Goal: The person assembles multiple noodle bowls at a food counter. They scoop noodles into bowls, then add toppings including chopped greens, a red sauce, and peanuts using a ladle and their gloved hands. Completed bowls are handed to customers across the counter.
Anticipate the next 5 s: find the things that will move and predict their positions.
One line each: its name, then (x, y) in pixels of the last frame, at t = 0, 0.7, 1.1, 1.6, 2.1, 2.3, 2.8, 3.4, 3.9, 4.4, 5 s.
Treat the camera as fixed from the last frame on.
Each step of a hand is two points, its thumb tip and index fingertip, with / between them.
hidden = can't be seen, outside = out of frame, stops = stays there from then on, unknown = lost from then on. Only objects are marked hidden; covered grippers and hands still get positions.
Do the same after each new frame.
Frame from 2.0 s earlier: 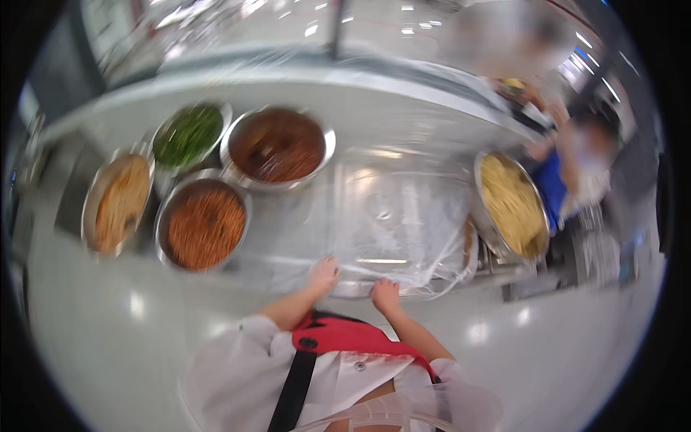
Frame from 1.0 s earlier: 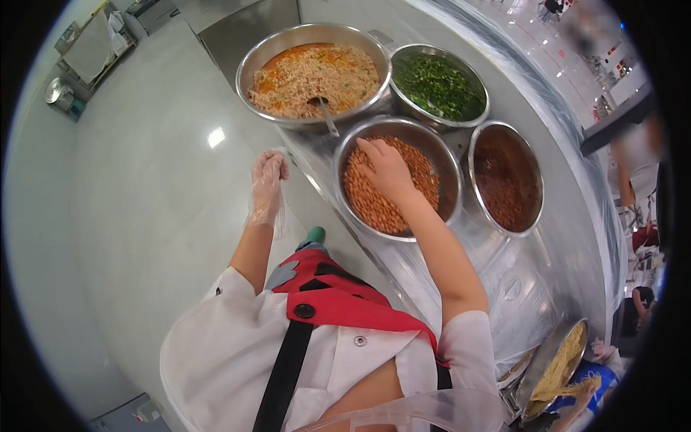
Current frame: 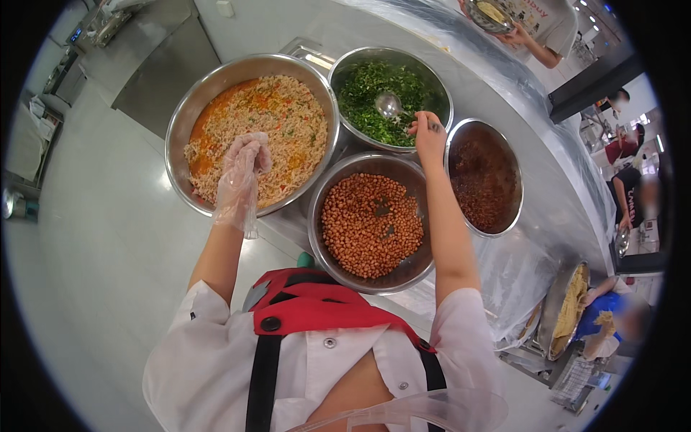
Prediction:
steel ladle: (408, 113) (409, 119) (415, 118) (476, 47) (482, 53) (499, 118) (371, 242) (460, 249) (483, 206) (476, 208) (438, 206)
small steel bowl of noodles: (490, 15) (490, 15) (490, 15) (490, 15) (444, 36) (436, 49) (395, 113) (429, 178) (466, 204) (473, 202) (396, 194)
left hand: (255, 142)/(264, 139) (297, 105)/(305, 107) (292, 102)/(299, 103) (353, 59)/(356, 61) (439, 44)/(437, 41) (427, 40)/(431, 41) (357, 116)/(358, 111) (358, 192)/(349, 163) (391, 218)/(388, 191) (391, 216)/(384, 190) (375, 206)/(363, 179)
right hand: (420, 114)/(415, 116) (413, 117)/(410, 120) (421, 112)/(415, 115) (501, 49)/(491, 49) (484, 75)/(481, 67) (525, 143)/(515, 138) (370, 265)/(371, 257) (468, 281)/(461, 276) (482, 214)/(481, 211) (483, 213)/(479, 212) (444, 246)/(441, 244)

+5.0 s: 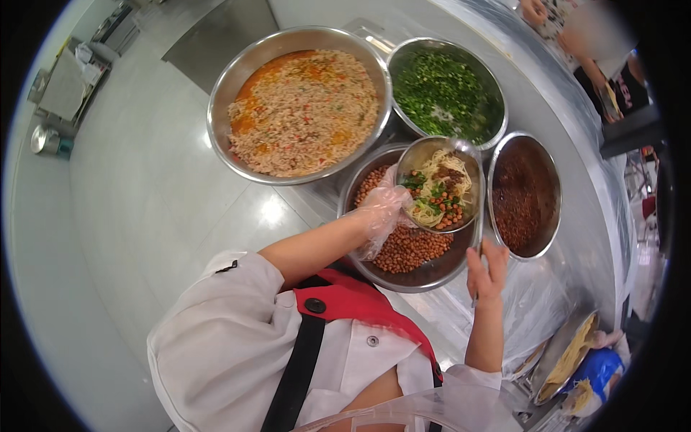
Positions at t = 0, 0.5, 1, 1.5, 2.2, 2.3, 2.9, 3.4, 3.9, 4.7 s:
steel ladle: (477, 211) (359, 94) (371, 87) (352, 104) (541, 220) (535, 222) (509, 219) (493, 229) (404, 218) (420, 170)
small steel bowl of noodles: (438, 185) (236, 108) (217, 89) (272, 68) outside outside hidden hidden hidden hidden
small steel bowl of noodles: (612, 103) (612, 103) (612, 103) (612, 103) (612, 103) (612, 103) (483, 38) (383, 103) (343, 128) (390, 146)
left hand: (413, 197)/(406, 167) (255, 151)/(247, 128) (250, 124)/(246, 111) (295, 113)/(297, 97) outside outside (492, 60)/(501, 52) (373, 126)/(388, 111) (305, 143)/(306, 137) (350, 142)/(355, 121)
right hand: (474, 255)/(470, 252) (363, 104)/(363, 100) (391, 78)/(385, 82) (355, 146)/(345, 125) (549, 235)/(544, 231) (538, 229)/(535, 227) (513, 224)/(510, 222) (516, 249)/(508, 245) (403, 229)/(402, 226) (411, 231)/(408, 214)

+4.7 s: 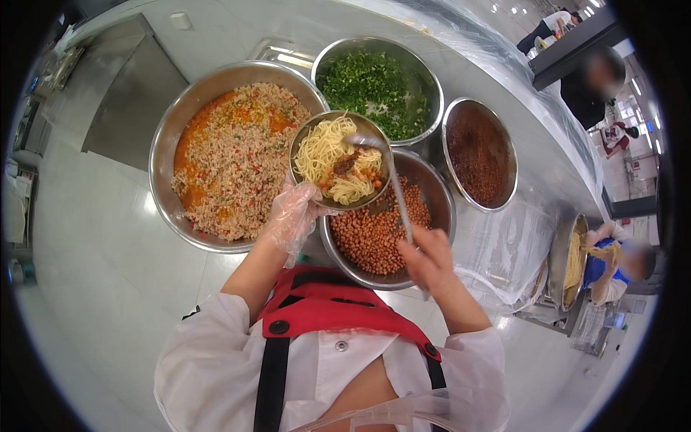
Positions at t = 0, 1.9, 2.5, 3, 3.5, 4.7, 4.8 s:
steel ladle: (398, 194) (277, 133) (289, 139) (503, 158) (465, 172) (412, 235) (402, 240)
small steel bowl of noodles: (340, 161) (157, 207) (212, 145) (355, 10) outside hidden hidden
left hand: (316, 187)/(310, 161) (186, 225)/(175, 209) (244, 168)/(241, 151) (308, 29)/(310, 25) outside (446, 13)/(450, 15) (441, 18)/(444, 18)
right hand: (411, 249)/(406, 240) (285, 125)/(284, 129) (324, 190)/(303, 176) (517, 170)/(511, 167) (468, 178)/(468, 175) (417, 250)/(419, 243) (406, 259)/(406, 252)

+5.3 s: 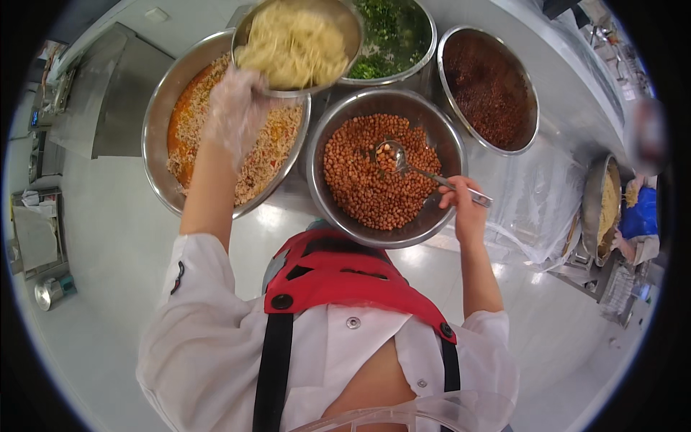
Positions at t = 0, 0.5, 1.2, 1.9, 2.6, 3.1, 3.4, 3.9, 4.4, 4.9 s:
steel ladle: (432, 176) (340, 135) (375, 56) (300, 92) (232, 98) (218, 72) (222, 114) (494, 85) (490, 103) (469, 102)
small steel bowl of noodles: (297, 43) (261, 103) (240, 95) (229, 107) (134, 194) (146, 170) (175, 131) outside outside outside
left hand: (263, 82)/(267, 51) (268, 135)/(261, 101) (244, 143)/(232, 115) (249, 136)/(235, 117) (164, 210)/(156, 196) (177, 181)/(167, 168) (203, 151)/(193, 133) outside outside outside
right hand: (457, 180)/(448, 179) (368, 191)/(351, 173) (375, 51)/(378, 53) (337, 119)/(324, 112) (237, 93)/(238, 95) (228, 50)/(229, 58) (262, 144)/(234, 138) (527, 102)/(518, 97) (492, 109)/(492, 106) (469, 108)/(468, 105)

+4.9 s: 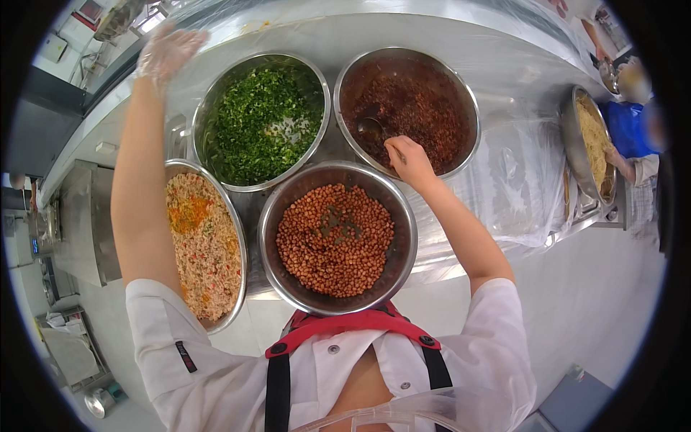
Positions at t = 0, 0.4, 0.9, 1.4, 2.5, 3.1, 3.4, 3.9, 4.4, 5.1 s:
steel ladle: (385, 140) (413, 136) (383, 227) (344, 261) (286, 134) (243, 135) (195, 253) (175, 237) (147, 231) (294, 147)
small steel bowl of noodles: outside (279, 11) (217, 125) (182, 282) (177, 263) (174, 253) (172, 267) (151, 332) (147, 313) (140, 182)
left hand: (172, 26)/(182, 33) (255, 3)/(261, 7) (214, 96)/(227, 81) (198, 282)/(199, 268) (208, 274)/(203, 264) (208, 263)/(199, 246) (203, 271)/(193, 258) (182, 339)/(172, 327) (173, 316)/(165, 304) (157, 201)/(165, 179)
right hand: (387, 148)/(386, 145) (434, 135)/(426, 136) (401, 225)/(396, 226) (356, 263)/(351, 262) (278, 131)/(282, 131) (253, 125)/(254, 128) (222, 266)/(211, 270) (177, 235)/(178, 234) (144, 217)/(150, 220) (344, 150)/(333, 147)

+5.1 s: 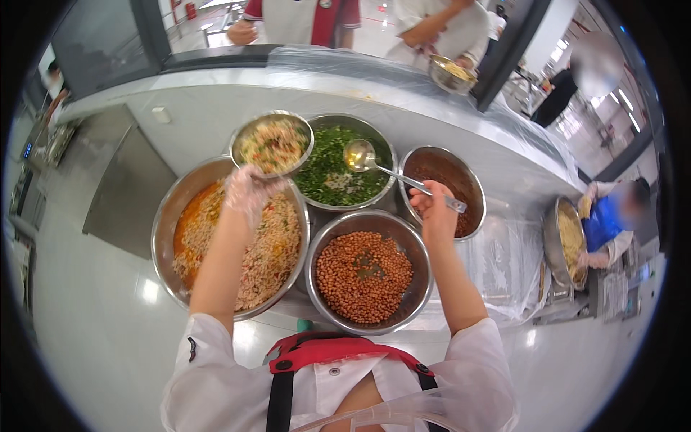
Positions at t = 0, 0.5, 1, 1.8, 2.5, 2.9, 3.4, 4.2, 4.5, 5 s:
steel ladle: (402, 178) (446, 206) (433, 218) (454, 217) (380, 289) (393, 279) (347, 257) (324, 177) (346, 162) (283, 212)
small steel bowl of noodles: (272, 145) (258, 68) (256, 30) hidden hidden hidden hidden hidden hidden hidden
small steel bowl of noodles: (452, 75) (452, 75) (452, 75) (451, 121) (413, 162) (304, 210) (304, 227) (253, 225) (257, 217) (241, 230)
left hand: (261, 171)/(268, 162) (243, 78)/(245, 73) (271, 48)/(268, 55) (446, 102)/(442, 106) (384, 142)/(389, 140) (275, 238)/(277, 232) (288, 257)/(278, 231) (246, 263)/(235, 246) (251, 252)/(247, 242) (243, 265)/(230, 246)
right hand: (433, 188)/(424, 186) (451, 207)/(449, 205) (438, 223)/(436, 221) (471, 218)/(464, 219) (386, 300)/(385, 293) (409, 280)/(404, 280) (367, 295)/(359, 287) (324, 177)/(324, 178) (352, 155)/(349, 157) (308, 235)/(302, 234)

